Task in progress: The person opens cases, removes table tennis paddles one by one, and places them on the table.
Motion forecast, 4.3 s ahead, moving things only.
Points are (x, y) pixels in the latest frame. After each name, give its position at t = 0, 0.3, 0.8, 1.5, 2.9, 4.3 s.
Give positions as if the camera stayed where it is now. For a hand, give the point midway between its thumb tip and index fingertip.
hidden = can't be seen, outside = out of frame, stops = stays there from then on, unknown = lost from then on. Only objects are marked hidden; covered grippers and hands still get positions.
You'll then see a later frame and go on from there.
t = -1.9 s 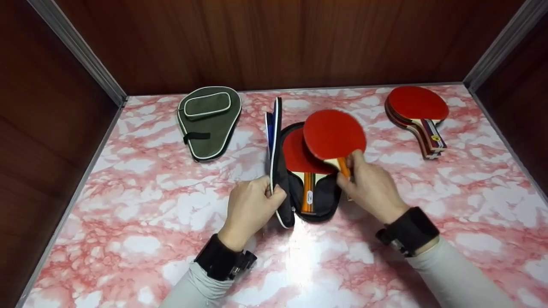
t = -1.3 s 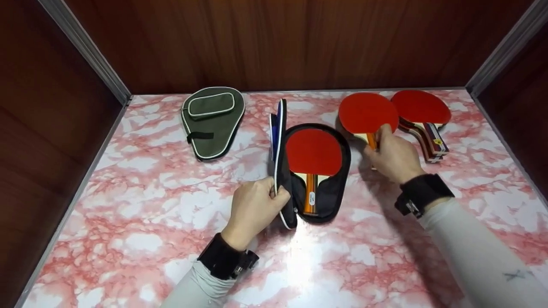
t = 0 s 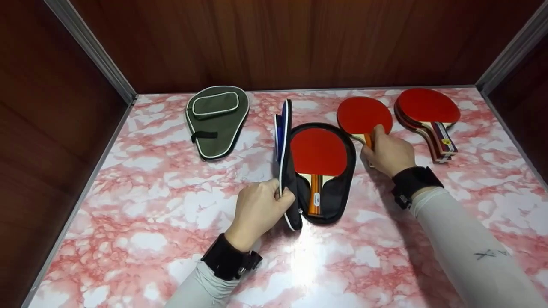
red paddle with orange handle: (318, 161) (318, 161) (318, 161) (318, 161) (315, 160) (327, 142)
right hand: (375, 141) (374, 141) (370, 143) (326, 194) (327, 192) (347, 175)

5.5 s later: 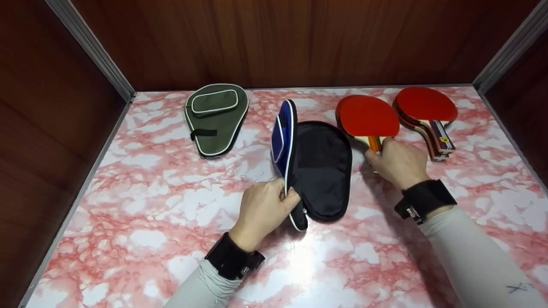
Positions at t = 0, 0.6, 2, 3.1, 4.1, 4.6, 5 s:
left hand: (289, 195) (290, 195) (290, 194) (290, 195) (290, 195) (290, 195) (300, 191)

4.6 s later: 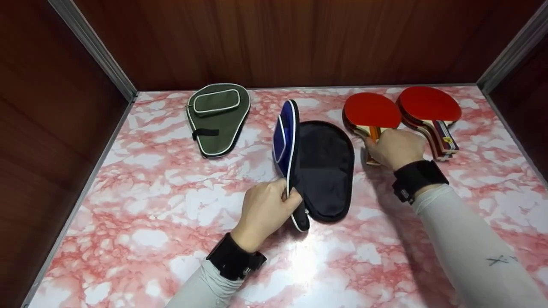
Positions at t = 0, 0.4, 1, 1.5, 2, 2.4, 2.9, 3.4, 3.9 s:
blue paddle case: (308, 167) (311, 165) (320, 161) (320, 166) (320, 166) (321, 166) (316, 159) (309, 135) hidden
left hand: (292, 195) (302, 192) (335, 184) (341, 187) (346, 200) (340, 214) (336, 202) (323, 172) unknown

